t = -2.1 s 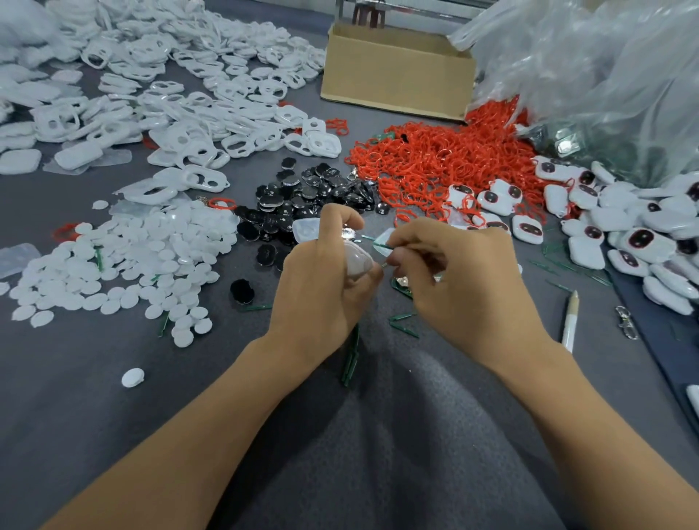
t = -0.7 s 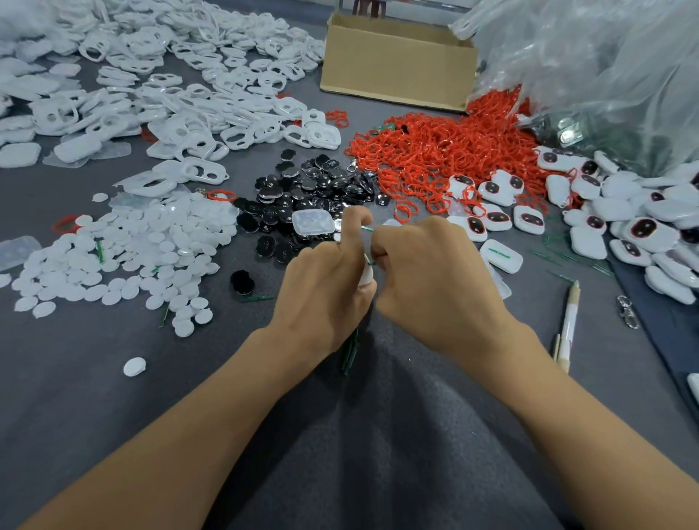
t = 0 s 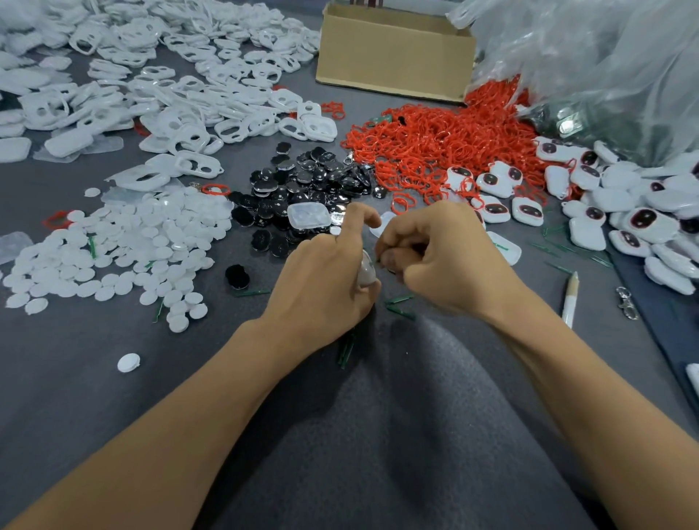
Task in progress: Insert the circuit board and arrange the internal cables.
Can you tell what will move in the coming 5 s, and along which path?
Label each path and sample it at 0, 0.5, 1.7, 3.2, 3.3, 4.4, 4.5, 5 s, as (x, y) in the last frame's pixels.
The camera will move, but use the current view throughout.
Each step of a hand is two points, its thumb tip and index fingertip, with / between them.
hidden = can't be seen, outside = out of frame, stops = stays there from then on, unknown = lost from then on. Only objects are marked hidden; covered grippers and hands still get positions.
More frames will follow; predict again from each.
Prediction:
thin green circuit board strip: hidden hidden (358, 252) hidden hidden (377, 269) (377, 269) hidden
left hand: (366, 274)/(375, 219) (353, 258)/(354, 216) (357, 260)/(356, 216) (366, 267)/(367, 255) (362, 268)/(358, 261) (376, 273)/(379, 225) stops
right hand: (398, 256)/(379, 262) (382, 253)/(373, 257) (378, 254)/(366, 250) (382, 275)/(385, 257) (377, 277)/(382, 257) (399, 264)/(383, 276) (395, 266)/(381, 276) (384, 272)/(382, 280)

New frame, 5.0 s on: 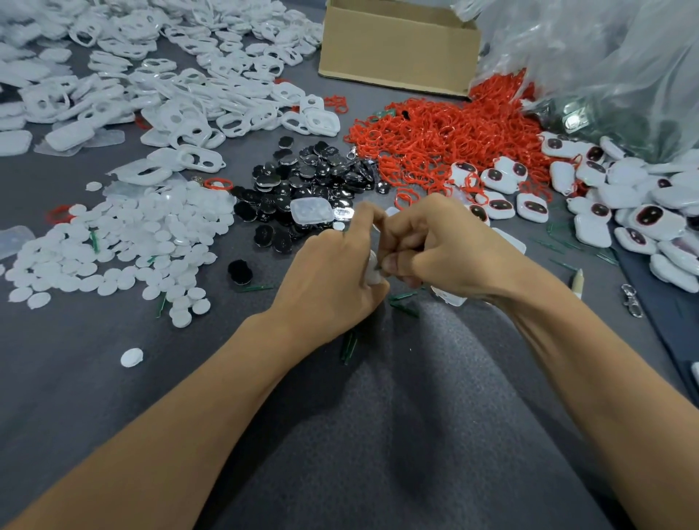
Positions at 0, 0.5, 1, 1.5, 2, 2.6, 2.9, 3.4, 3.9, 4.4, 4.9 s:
white plastic casing with dark red oval window: (371, 267) (362, 241) (354, 227) (342, 214) (349, 226) (352, 238) (353, 243) (357, 254) stops
thin green circuit board strip: hidden hidden hidden (348, 238) (375, 209) (371, 224) (370, 232) (367, 244) stops
left hand: (380, 266)/(382, 220) (390, 249)/(367, 204) (402, 229)/(390, 229) (402, 235)/(359, 199) (399, 223)/(370, 237) (385, 255)/(360, 266) (370, 252)/(354, 266) (379, 263)/(356, 278) (377, 258)/(345, 270) (376, 248)/(356, 264) (373, 263)/(345, 277)
right hand: (387, 268)/(385, 276) (422, 218)/(421, 227) (404, 198)/(392, 202) (357, 229)/(351, 231) (390, 208)/(385, 210) (388, 222)/(384, 234) (389, 230)/(379, 237) (387, 238)/(373, 247) (386, 236)/(374, 246) (388, 249)/(383, 258) (382, 240)/(368, 248)

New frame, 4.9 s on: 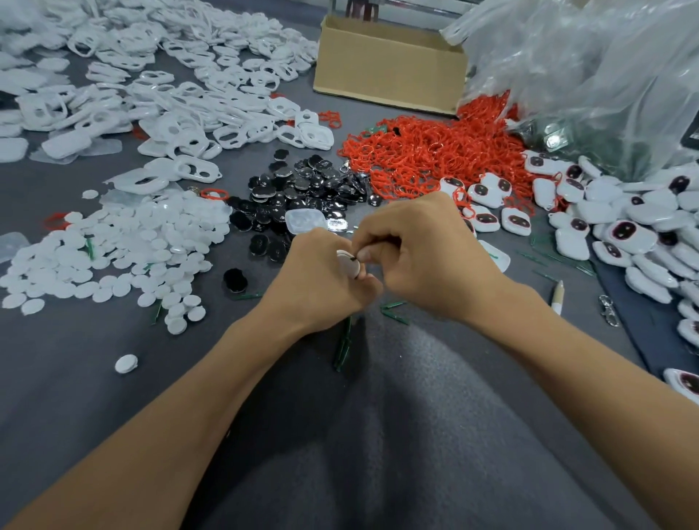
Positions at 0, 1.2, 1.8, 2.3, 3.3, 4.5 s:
white plastic casing with dark red oval window: (348, 263) (365, 242) (368, 248) (370, 250) (385, 271) (372, 289)
thin green circuit board strip: (356, 258) (389, 243) (383, 246) (384, 247) (398, 271) hidden
left hand: (365, 273)/(338, 286) (399, 254)/(381, 233) (402, 270)/(379, 241) (404, 271)/(391, 249) (412, 288)/(395, 269) (376, 293)/(362, 283)
right hand: (373, 251)/(360, 258) (397, 240)/(397, 239) (389, 248)/(390, 252) (391, 249)/(387, 252) (406, 275)/(407, 292) (380, 290)/(375, 310)

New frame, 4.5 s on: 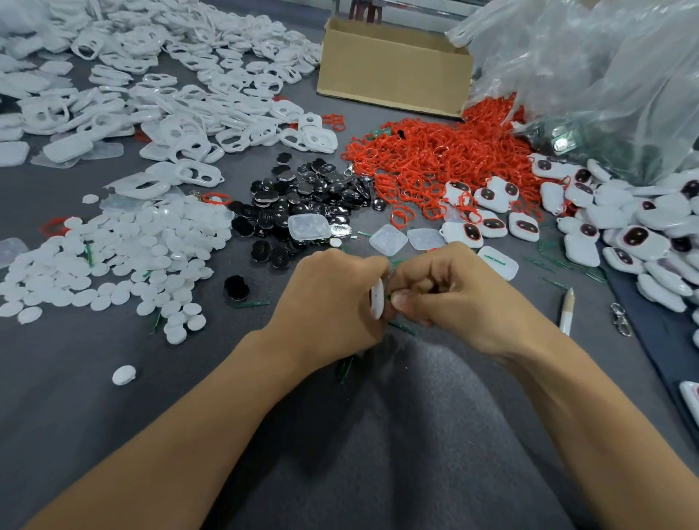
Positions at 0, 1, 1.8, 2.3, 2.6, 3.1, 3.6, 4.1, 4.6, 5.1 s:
white plastic casing with dark red oval window: (377, 298) (345, 255) (360, 278) (363, 285) (363, 287) (359, 279) (347, 274) (361, 280) (358, 288) (357, 293)
thin green circuit board strip: hidden hidden (372, 257) hidden hidden hidden hidden (367, 258) (371, 268) (380, 273)
left hand: (381, 302)/(367, 292) (323, 177)/(368, 256) (355, 206)/(382, 288) (366, 225)/(385, 276) (368, 221)/(384, 283) (350, 218)/(370, 271) (339, 218)/(366, 263) (354, 223)/(377, 267) (359, 222)/(383, 270) (361, 224)/(391, 283)
right hand: (386, 300)/(380, 321) (407, 245)/(401, 245) (391, 251)/(379, 259) (394, 261)/(384, 273) (389, 264)/(385, 269) (381, 262)/(378, 263) (380, 257)/(356, 266) (394, 262)/(379, 268) (396, 259)/(385, 275) (396, 262)/(381, 278)

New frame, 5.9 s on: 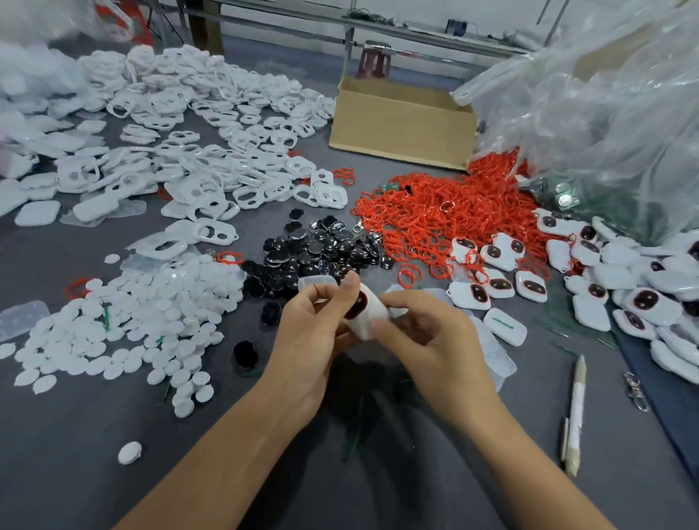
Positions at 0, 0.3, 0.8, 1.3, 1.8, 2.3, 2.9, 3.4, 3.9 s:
white plastic casing with dark red oval window: (366, 310) (394, 304) (399, 317) (398, 304) (403, 299) (397, 303) (386, 316) (385, 315) (409, 295)
left hand: (357, 278)/(360, 297) (385, 306)/(390, 293) (398, 315)/(399, 303) (394, 301)/(398, 286) (392, 297)/(398, 278) (393, 304)/(395, 286) (382, 318)/(384, 289) (374, 339)/(390, 286) (386, 334)/(401, 307)
right hand: (371, 321)/(368, 307) (400, 307)/(392, 295) (402, 330)/(392, 320) (400, 317)/(397, 291) (401, 332)/(396, 280) (401, 330)/(392, 275) (389, 342)/(376, 291) (388, 346)/(374, 287) (388, 329)/(400, 281)

